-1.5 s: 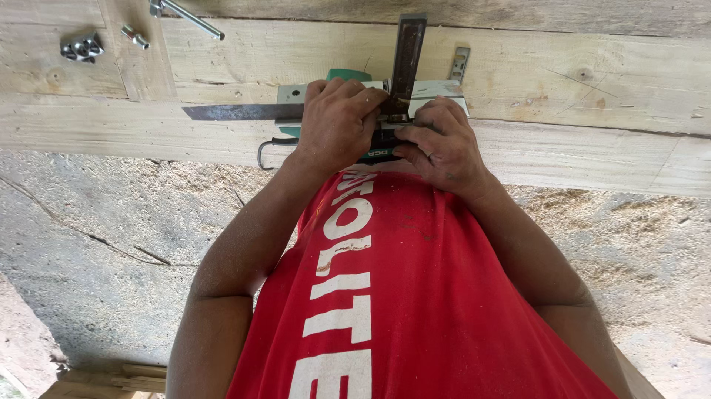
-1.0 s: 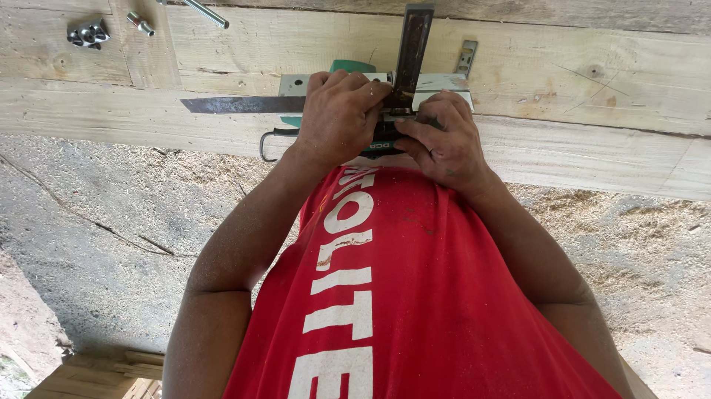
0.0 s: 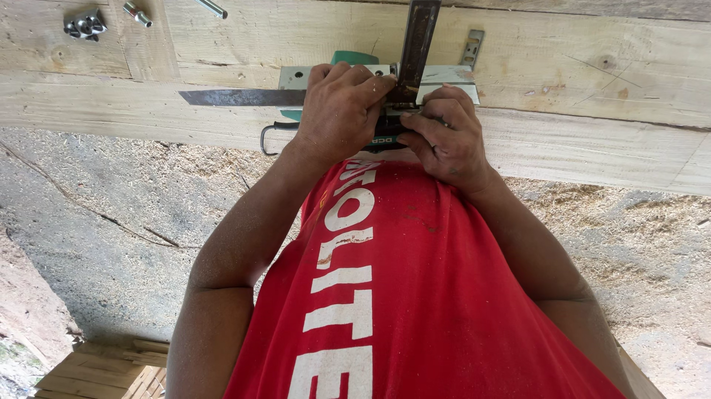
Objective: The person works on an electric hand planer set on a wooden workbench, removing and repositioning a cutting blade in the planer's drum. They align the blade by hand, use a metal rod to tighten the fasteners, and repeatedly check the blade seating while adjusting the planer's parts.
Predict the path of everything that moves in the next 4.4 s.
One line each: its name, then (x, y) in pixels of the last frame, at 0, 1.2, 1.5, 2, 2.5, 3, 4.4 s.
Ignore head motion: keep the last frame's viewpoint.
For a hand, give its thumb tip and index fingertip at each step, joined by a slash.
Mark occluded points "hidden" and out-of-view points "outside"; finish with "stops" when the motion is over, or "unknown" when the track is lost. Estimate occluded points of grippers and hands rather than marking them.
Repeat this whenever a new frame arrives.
metal try square: (404, 91) (405, 88) (399, 53) stops
green electric hand planer: (386, 116) (385, 115) (378, 102) stops
left hand: (381, 95)/(390, 81) (376, 92)/(390, 80) (375, 51)/(385, 44) (378, 56)/(386, 47) (375, 56)/(384, 53) (378, 56)/(389, 47) (380, 58)/(389, 47)

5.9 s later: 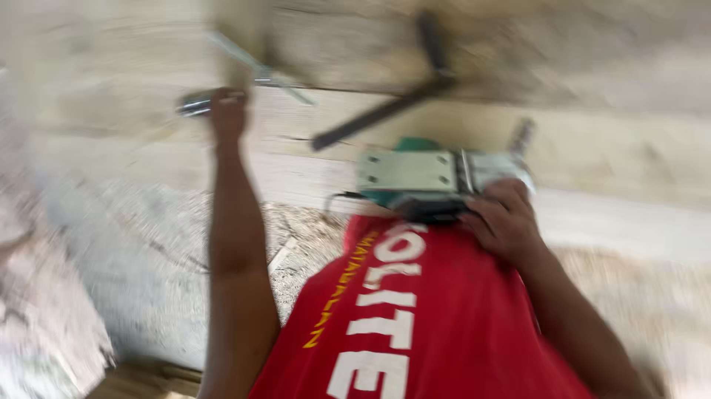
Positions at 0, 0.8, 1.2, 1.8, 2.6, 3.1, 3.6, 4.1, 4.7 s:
metal try square: (440, 82) (440, 82) (440, 82) (440, 82) (431, 80) (442, 105) (460, 138) (458, 134) (431, 112)
green electric hand planer: (433, 177) (434, 183) (432, 183) (433, 194) (428, 177) stops
chrome socket with red band: hidden (469, 149) (459, 150) (412, 108) (354, 55) (317, 96) stops
left hand: (237, 90)/(229, 81) (457, 152)/(438, 145) (442, 156)/(450, 150) (460, 180)/(443, 173) (403, 82)/(395, 59) (406, 114)/(415, 88) (422, 132)/(435, 122) (423, 129)/(434, 121) (401, 116)/(408, 108)
right hand: (462, 215)/(471, 201) (446, 220)/(457, 204) (447, 219)/(458, 204) (448, 220)/(457, 204) (448, 220)/(450, 201) (450, 211)/(452, 194) (456, 203)/(458, 188) (456, 201)/(461, 186) (458, 202)/(464, 189)

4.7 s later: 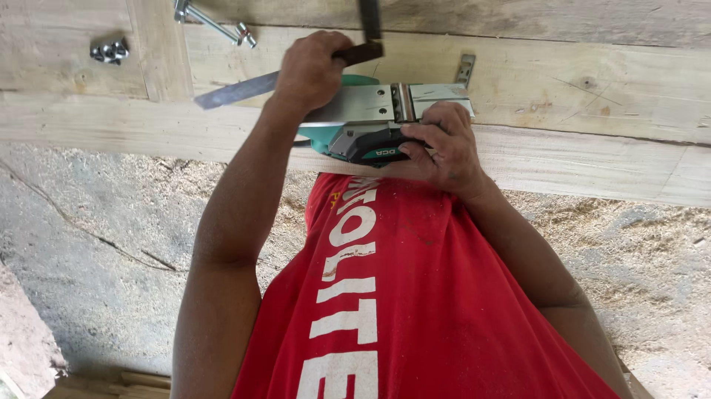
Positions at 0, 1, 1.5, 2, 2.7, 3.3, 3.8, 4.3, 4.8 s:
metal try square: (371, 50) (402, 80) (403, 101) (405, 109) (396, 70) (400, 76) (149, 25) (204, 38) (221, 57)
green electric hand planer: (375, 115) (378, 118) (382, 125) (383, 128) (375, 116) (378, 118) (373, 120) (382, 137) (388, 175)
left hand: (343, 61)/(352, 53) (370, 84)/(379, 73) (368, 107)/(376, 99) (373, 116)/(383, 104) (363, 73)/(374, 66) (368, 81)/(377, 71) (170, 30)/outside (277, 74)/(282, 67) (283, 98)/(287, 89)
right hand: (404, 146)/(408, 129) (400, 152)/(404, 134) (402, 155)/(402, 137) (403, 150)/(404, 133) (402, 151)/(403, 132) (400, 150)/(404, 134) (409, 154)/(414, 137) (422, 176)/(427, 155) (436, 196)/(441, 194)

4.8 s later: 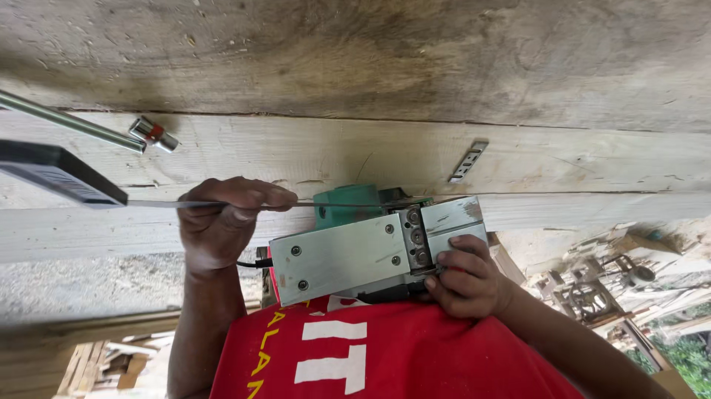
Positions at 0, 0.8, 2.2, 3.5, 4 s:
metal try square: (131, 203) (30, 279) (272, 265) stops
green electric hand planer: (372, 246) (374, 185) (361, 208) (369, 157) (365, 192)
left hand: (241, 208)/(246, 201) (174, 191)/(170, 169) (330, 119)/(325, 103) (429, 173)/(411, 133) (363, 162)/(382, 130)
right hand: (426, 281)/(435, 289) (392, 186)/(394, 180) (400, 235)/(407, 229) (398, 162)/(406, 143) (391, 212)/(397, 199)

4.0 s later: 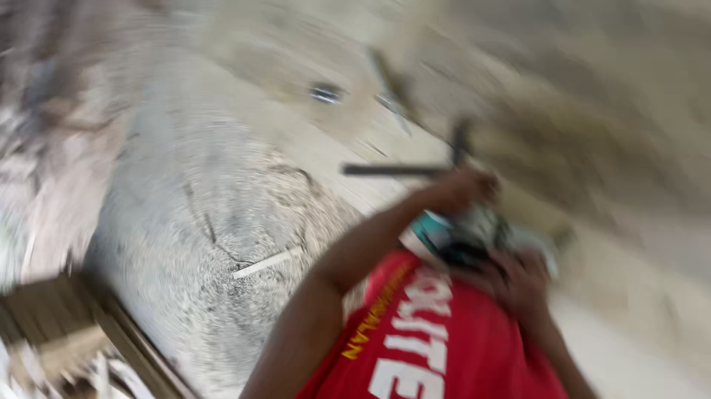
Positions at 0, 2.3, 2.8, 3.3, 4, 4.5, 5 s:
metal try square: (428, 171) (334, 188) (345, 173) (348, 158) (394, 161) (458, 173) (479, 180)
green electric hand planer: (472, 235) hidden hidden hidden (458, 211) (466, 225) (465, 228)
left hand: (487, 198)/(506, 191) (408, 168)/(411, 150) (423, 160)/(421, 154) (382, 166)/(379, 147) (388, 166)/(397, 140) (445, 165)/(465, 152) (452, 200)/(478, 179)

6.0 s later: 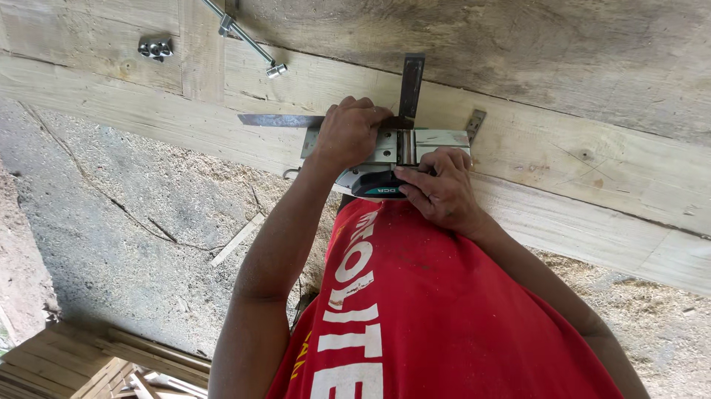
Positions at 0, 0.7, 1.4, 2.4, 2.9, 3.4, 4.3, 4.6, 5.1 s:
metal try square: (403, 121) (404, 122) (403, 123) (407, 155) (404, 121) (406, 122) (406, 123) (406, 123) (405, 140)
left hand: (375, 122)/(390, 114) (377, 128)/(392, 115) (377, 128)/(389, 118) (382, 164)/(392, 150) (378, 122)/(396, 112) (380, 129)/(396, 116) (380, 131)/(394, 118) (380, 132)/(395, 117) (377, 145)/(394, 133)

